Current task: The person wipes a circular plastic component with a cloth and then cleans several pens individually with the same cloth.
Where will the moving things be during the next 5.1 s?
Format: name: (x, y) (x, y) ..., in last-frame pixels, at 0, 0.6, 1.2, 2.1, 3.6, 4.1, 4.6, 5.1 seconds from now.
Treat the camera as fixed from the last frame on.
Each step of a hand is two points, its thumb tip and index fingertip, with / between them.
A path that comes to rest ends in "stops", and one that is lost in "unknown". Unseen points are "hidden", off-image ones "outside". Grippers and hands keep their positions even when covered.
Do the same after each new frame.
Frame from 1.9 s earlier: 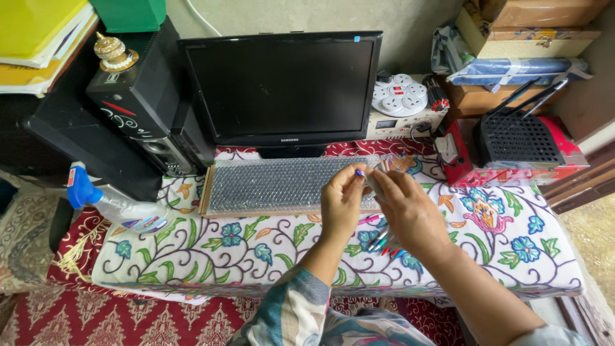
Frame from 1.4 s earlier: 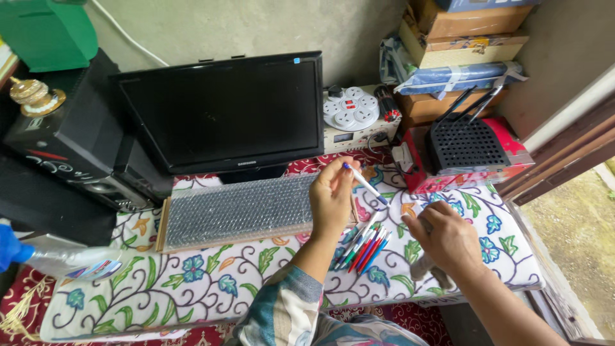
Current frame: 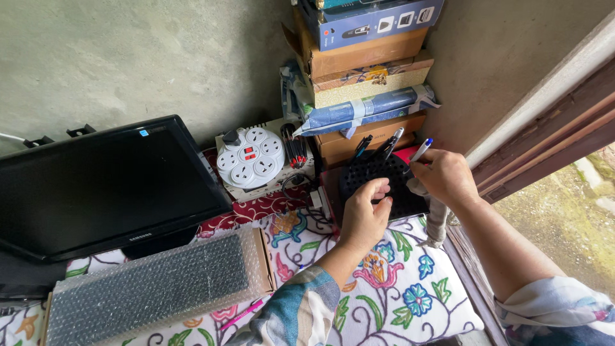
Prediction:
grey cloth: (436, 217) (436, 225) (339, 321) (269, 333) outside outside outside (216, 341)
pink pen: (242, 313) (242, 313) (242, 313) hidden (177, 313) (186, 317) (170, 331) (169, 342)
left hand: (390, 198)/(387, 180) (373, 207)/(370, 190) (265, 289)/(265, 281) outside/(256, 340) (169, 315)/(178, 303) (178, 320)/(187, 304) (160, 326)/(164, 322) (138, 331)/(141, 339)
right hand: (413, 165)/(416, 161) (416, 173)/(420, 162) (316, 269)/(320, 261) (266, 319)/(267, 311) outside/(178, 338) outside/(189, 339) outside/(161, 344) outside/(216, 333)

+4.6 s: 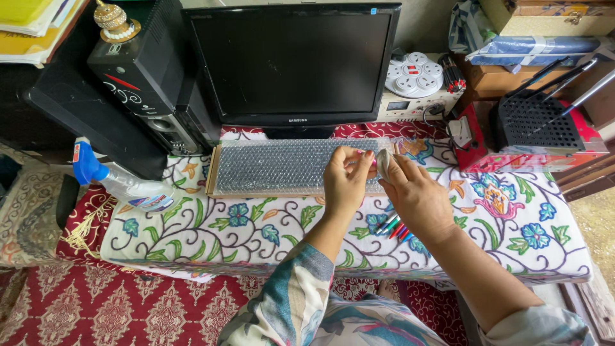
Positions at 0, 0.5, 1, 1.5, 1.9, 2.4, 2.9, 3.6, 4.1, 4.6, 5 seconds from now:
grey cloth: (384, 165) (407, 180) (411, 180) (396, 208) (457, 245) (532, 235) (592, 182) (577, 159) (568, 164) (521, 193) (456, 219)
pink pen: (370, 163) (371, 169) (367, 162) (375, 165) (398, 161) (525, 156) (582, 126) (569, 101) stops
left hand: (370, 154)/(365, 156) (354, 152)/(347, 162) (340, 144)/(335, 156) (363, 151)/(356, 161) (390, 141)/(381, 144) (541, 145)/(542, 138) (561, 131)/(559, 122) (539, 130)/(538, 125) (529, 130)/(527, 128) (435, 162)/(433, 157) (416, 199)/(418, 195)
right hand: (382, 180)/(387, 156) (409, 188)/(409, 173) (414, 188)/(413, 172) (401, 186)/(401, 168) (464, 181)/(465, 195) (513, 180)/(519, 162) (585, 128)/(582, 128) (568, 103)/(566, 103) (561, 109)/(560, 107) (509, 140)/(511, 145) (445, 170)/(449, 178)

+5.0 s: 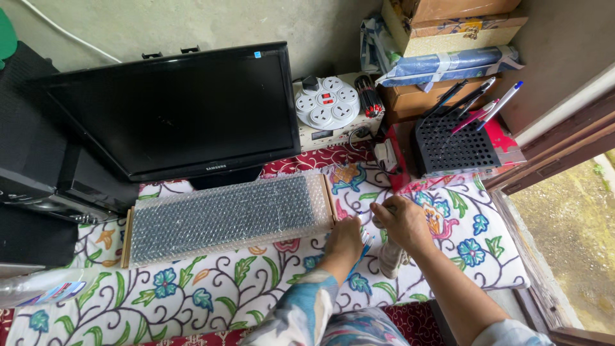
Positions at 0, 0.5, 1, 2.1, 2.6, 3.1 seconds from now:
grey cloth: (391, 255) (384, 224) (364, 286) (330, 287) (325, 313) (303, 247)
white pen with blue cap: hidden (367, 218) (303, 213) (287, 236) (282, 241) (288, 232)
left hand: (356, 229)/(358, 224) (366, 218)/(367, 203) (292, 204)/(284, 189) (266, 229)/(265, 228) (262, 227)/(263, 221) (277, 225)/(276, 226)
right hand: (373, 205)/(381, 209) (386, 213)/(397, 198) (337, 236)/(335, 217) (327, 255)/(318, 233) (308, 268)/(314, 256) (315, 262)/(302, 235)

